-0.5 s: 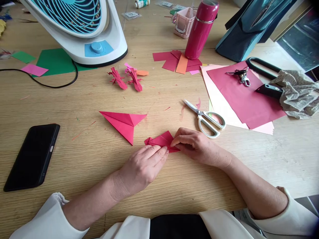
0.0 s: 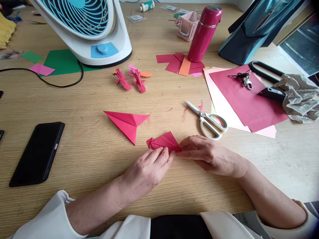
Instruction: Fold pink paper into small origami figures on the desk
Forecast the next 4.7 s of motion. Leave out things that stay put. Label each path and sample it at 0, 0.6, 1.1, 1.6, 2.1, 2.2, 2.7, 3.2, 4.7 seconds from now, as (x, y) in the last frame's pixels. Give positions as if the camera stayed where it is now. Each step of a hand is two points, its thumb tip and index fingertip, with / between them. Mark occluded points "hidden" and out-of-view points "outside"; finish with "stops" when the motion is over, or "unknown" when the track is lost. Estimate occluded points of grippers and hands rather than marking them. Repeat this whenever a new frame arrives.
small folded pink origami paper: (165, 142) (165, 142) (165, 143) (165, 143) (166, 142) (166, 142) (167, 142) (171, 146) (172, 151)
left hand: (164, 163)/(173, 154) (163, 163)/(171, 155) (155, 158)/(159, 158) (152, 163)/(160, 155) (156, 158)/(162, 147) (157, 158)/(162, 146) (159, 157)/(161, 144) (162, 155)/(166, 143) (164, 159)/(178, 141)
right hand: (191, 155)/(175, 158) (191, 159)/(180, 158) (191, 157)/(183, 159) (190, 155)/(184, 160) (191, 155)/(183, 159) (190, 154)/(183, 159) (189, 151)/(182, 157) (185, 144)/(177, 137) (179, 154)/(173, 150)

